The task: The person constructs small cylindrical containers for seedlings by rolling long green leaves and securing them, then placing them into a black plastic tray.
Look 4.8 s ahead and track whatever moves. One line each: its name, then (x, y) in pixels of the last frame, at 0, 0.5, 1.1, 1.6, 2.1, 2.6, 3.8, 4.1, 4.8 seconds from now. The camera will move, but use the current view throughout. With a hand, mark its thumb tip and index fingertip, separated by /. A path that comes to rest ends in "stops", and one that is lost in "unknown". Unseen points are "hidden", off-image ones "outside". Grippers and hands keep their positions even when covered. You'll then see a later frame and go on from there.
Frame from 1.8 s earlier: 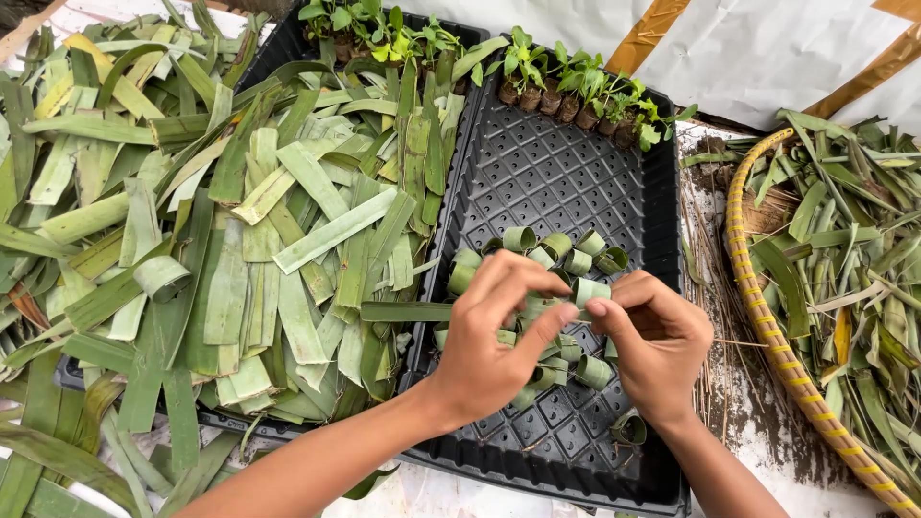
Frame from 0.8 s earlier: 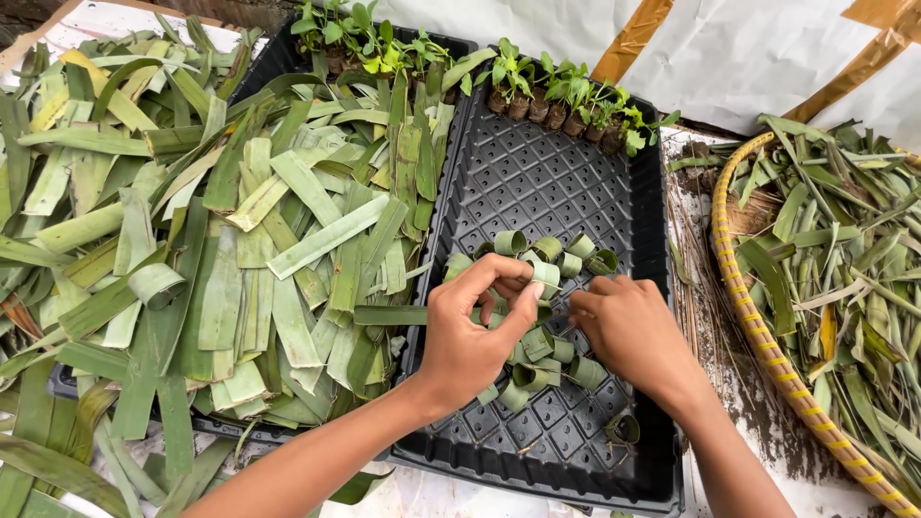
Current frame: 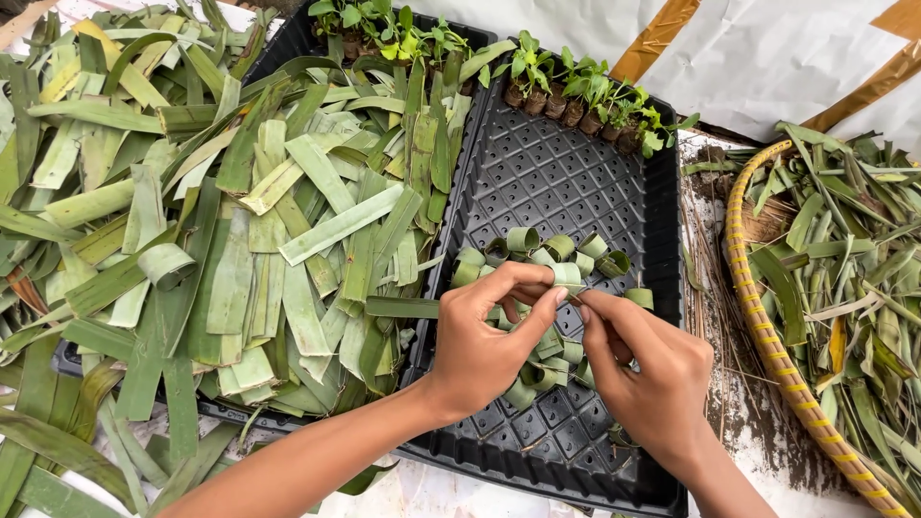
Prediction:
rolled green leaf ring: (566, 276) (568, 287) (573, 284) (558, 293) (565, 293) (564, 288) (554, 287) (561, 279) (551, 286)
thin brown stick: (578, 301) (713, 364) (588, 298) (572, 300) hidden hidden hidden (574, 296) hidden
left hand: (560, 296)/(560, 286) (567, 309)/(565, 303) (561, 286)/(569, 285) (552, 286)/(556, 289) (556, 290)/(565, 296) (564, 303)/(556, 307) (545, 301)/(543, 308) (560, 292)/(564, 292) (559, 297)/(551, 303)
right hand: (590, 311)/(581, 303) (584, 323)/(582, 320) (597, 305)/(591, 313) (579, 307)/(575, 317) (585, 308)/(581, 314) (580, 305)/(576, 314) (573, 317)/(573, 314) (581, 301)/(576, 311) (620, 294)/(604, 291)

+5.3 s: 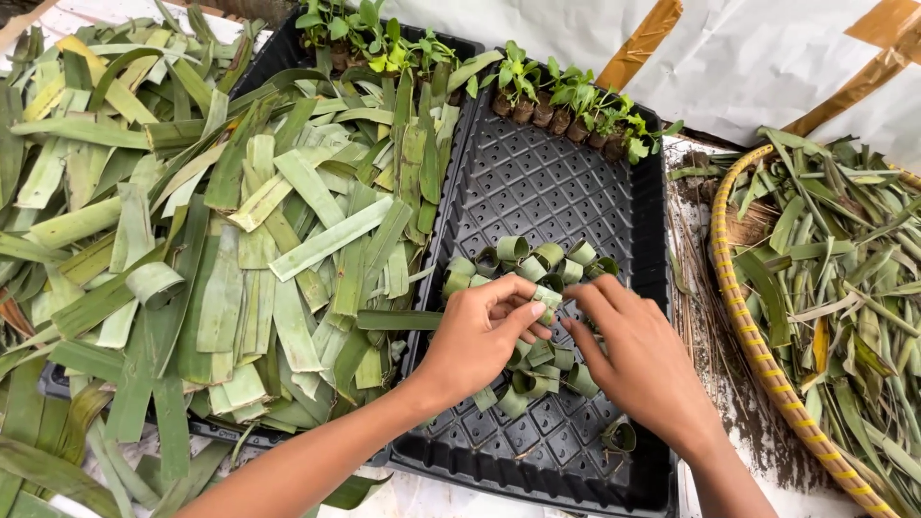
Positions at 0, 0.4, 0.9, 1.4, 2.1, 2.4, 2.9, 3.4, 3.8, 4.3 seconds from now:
rolled green leaf ring: (545, 301) (552, 312) (553, 312) (586, 305) hidden hidden hidden hidden hidden hidden
green leaf strip with split pale underside: (386, 237) (386, 237) (386, 237) (386, 237) (386, 237) (386, 237) (385, 234) (472, 250) (570, 336) (604, 329)
left hand: (545, 308)/(551, 312) (552, 317)/(552, 313) (541, 307)/(544, 283) (531, 301)/(538, 296) (431, 299)/(452, 297) (344, 307)/(370, 295) (326, 321)/(345, 299) (423, 276)/(420, 239) (580, 325)/(582, 333) (610, 329)/(614, 330)
right hand: (567, 323)/(566, 302) (562, 329)/(548, 294) (565, 328)/(565, 296) (604, 288)/(597, 279) (472, 300)/(464, 287) (415, 296)/(423, 278) (388, 235)/(404, 212) (509, 225)/(518, 217) (621, 305)/(619, 303) (642, 277)/(651, 283)

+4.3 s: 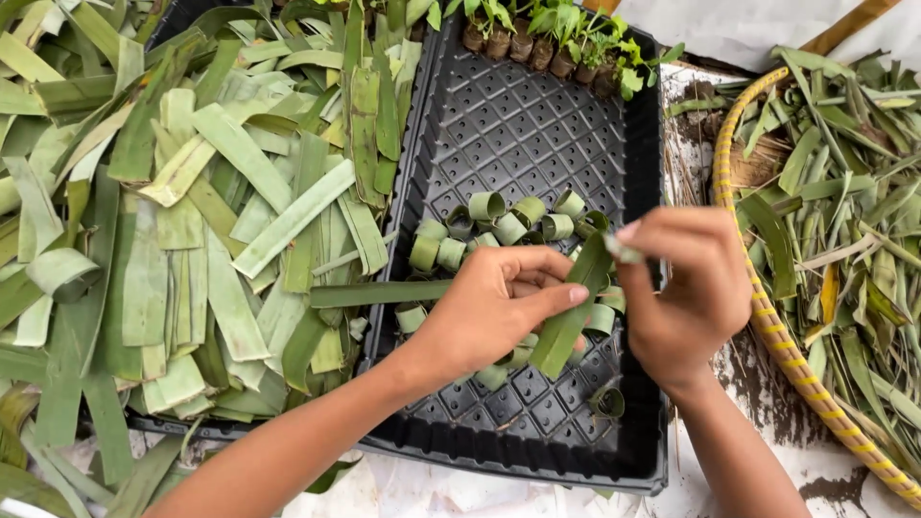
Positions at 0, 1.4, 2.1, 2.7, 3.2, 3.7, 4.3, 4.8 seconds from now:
green leaf strip with split pale underside: (578, 295) (557, 265) (544, 254) (562, 269) (585, 244) (555, 250) (516, 234) (414, 259)
left hand: (586, 294)/(591, 295) (549, 252)/(571, 260) (551, 257)/(560, 251) (565, 277)/(567, 269) (574, 292)/(575, 260) (563, 278)/(556, 276) (552, 271)/(546, 268) (473, 308)/(485, 303)
right hand: (620, 233)/(629, 240) (577, 273)/(570, 255) (550, 308)/(570, 270) (584, 287)/(585, 289) (609, 270)/(609, 271) (584, 281)/(583, 281) (584, 260)/(582, 269) (510, 228)/(505, 220)

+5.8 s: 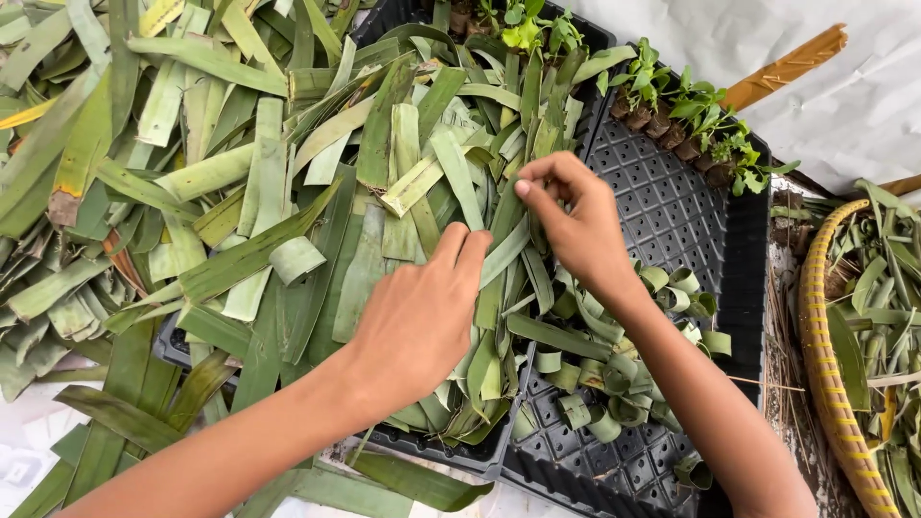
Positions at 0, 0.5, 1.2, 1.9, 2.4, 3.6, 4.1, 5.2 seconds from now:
green leaf strip: (499, 237) (498, 202) (462, 164) (508, 151) (554, 185) (722, 376) (712, 353) (683, 328)
long dark green leaf strip: (561, 337) (585, 348) (367, 250) stops
left hand: (441, 306)/(478, 245) (516, 328)/(543, 325) (382, 191)/(401, 164) (479, 188)/(487, 192) (524, 231)/(542, 220) (753, 359)/(758, 391) (696, 349)/(709, 362) (675, 318)/(694, 306)
right hand: (523, 186)/(518, 186) (548, 129)/(542, 139) (525, 111)/(517, 118) (502, 292)/(506, 219) (551, 191)/(536, 145) (741, 335)/(734, 347) (764, 363)/(750, 318) (680, 375)/(709, 354)

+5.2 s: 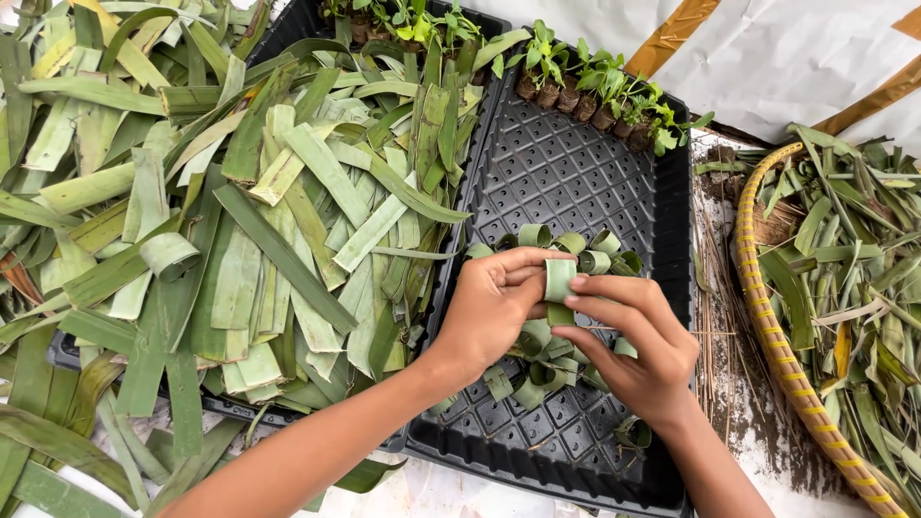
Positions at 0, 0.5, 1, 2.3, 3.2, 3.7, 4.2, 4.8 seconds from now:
thin brown stick: (712, 373) (712, 373) (712, 373) hidden (580, 283) (579, 278) (576, 284) hidden
green leaf strip: (560, 283) (570, 295) (574, 298) (572, 268) (569, 261) (563, 261) stops
left hand: (555, 275)/(575, 261) (562, 295)/(583, 280) (558, 296)/(589, 282) (563, 275)/(572, 265) (564, 275)/(565, 267) (560, 285)/(560, 273) (558, 283)/(560, 270) (557, 292)/(559, 277)
right hand: (555, 328)/(573, 301) (568, 315)/(581, 311) (565, 305)/(583, 320) (593, 329)/(591, 334) (590, 294)/(582, 283) (583, 300)/(578, 296) (580, 299)/(570, 299) (576, 304)/(571, 307)

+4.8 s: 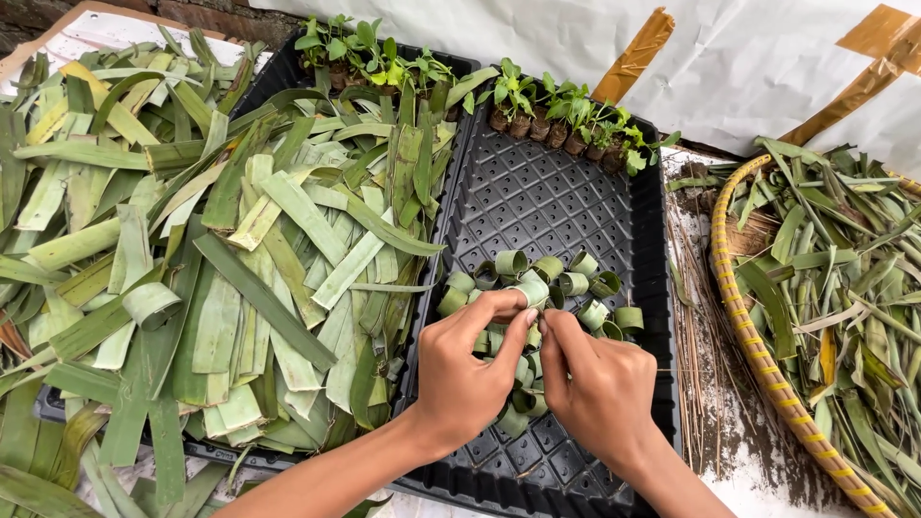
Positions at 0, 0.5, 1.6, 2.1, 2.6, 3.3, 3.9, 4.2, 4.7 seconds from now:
green leaf strip: (531, 291) (536, 287) (533, 299) (543, 315) (542, 309) (532, 291) (532, 295) (542, 291) (529, 294)
left hand: (527, 317)/(527, 302) (524, 297)/(532, 287) (534, 313)/(540, 306) (541, 331)/(544, 328) (539, 323)/(539, 318) (529, 308)/(530, 309) (525, 314)/(528, 309) (534, 313)/(540, 297) (524, 305)/(528, 302)
right hand: (550, 327)/(546, 330) (556, 318)/(544, 321) (544, 317)/(538, 331) (542, 334)/(562, 344) (572, 313)/(571, 315) (539, 348)/(566, 359) (544, 369)/(555, 382) (552, 326)/(557, 345) (556, 308)/(552, 314)

